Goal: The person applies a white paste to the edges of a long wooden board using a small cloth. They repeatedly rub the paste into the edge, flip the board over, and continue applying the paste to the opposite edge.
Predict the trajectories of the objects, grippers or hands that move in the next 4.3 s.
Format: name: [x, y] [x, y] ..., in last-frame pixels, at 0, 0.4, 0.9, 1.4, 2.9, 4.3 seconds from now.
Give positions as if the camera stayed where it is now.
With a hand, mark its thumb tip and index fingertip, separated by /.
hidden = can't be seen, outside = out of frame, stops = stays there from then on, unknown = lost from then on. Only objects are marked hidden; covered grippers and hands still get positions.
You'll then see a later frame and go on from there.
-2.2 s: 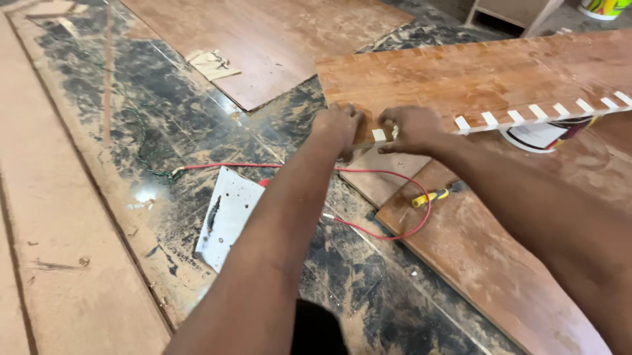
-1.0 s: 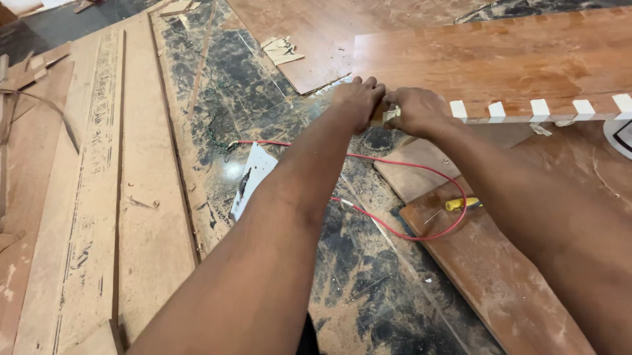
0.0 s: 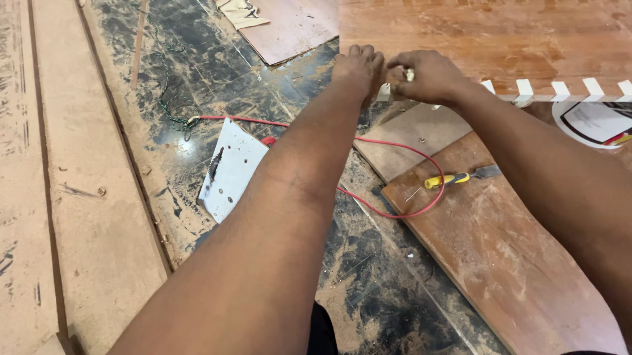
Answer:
crumpled wad of masking tape: [409, 75] [404, 78] [410, 78] [386, 110] [451, 95] [428, 131]
right hand: [393, 91]/[393, 71] [394, 86]/[396, 81] [390, 105]/[393, 60] [389, 117]/[383, 115] [423, 97]/[429, 87] [416, 106]/[418, 107]

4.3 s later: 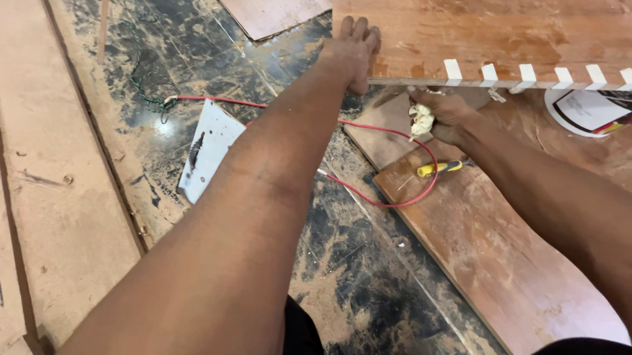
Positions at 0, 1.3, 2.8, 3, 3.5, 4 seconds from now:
crumpled wad of masking tape: [422, 121] [466, 66] [483, 84] [496, 95] [467, 157] [445, 119]
white masking tape strip: [452, 71] [452, 71] [447, 76] [453, 85] [443, 93] hidden
right hand: [411, 94]/[413, 95] [440, 91]/[453, 63] [453, 64]/[453, 69] [463, 74]/[463, 85] [426, 142]/[421, 142] [442, 88]/[433, 95]

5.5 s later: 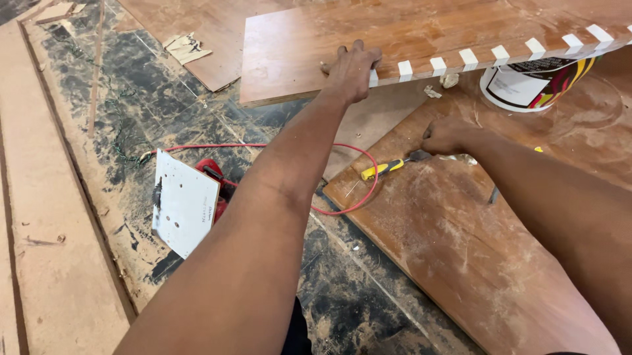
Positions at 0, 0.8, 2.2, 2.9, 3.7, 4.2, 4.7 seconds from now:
crumpled wad of masking tape: [462, 158] [416, 126] [399, 117] [396, 149] [389, 155] [421, 121] [420, 117]
white masking tape strip: [373, 78] [379, 80] [377, 94] hidden hidden hidden hidden
left hand: [359, 88]/[373, 71] [376, 64]/[378, 63] [379, 69]/[396, 78] [388, 89]/[403, 61] [385, 89]/[396, 69] [409, 65]/[411, 63] [398, 71]/[392, 62]
right hand: [424, 148]/[435, 152] [401, 96]/[396, 111] [378, 89]/[379, 90] [390, 130]/[394, 132] [387, 127]/[389, 128] [430, 90]/[422, 102] [431, 76]/[421, 90]

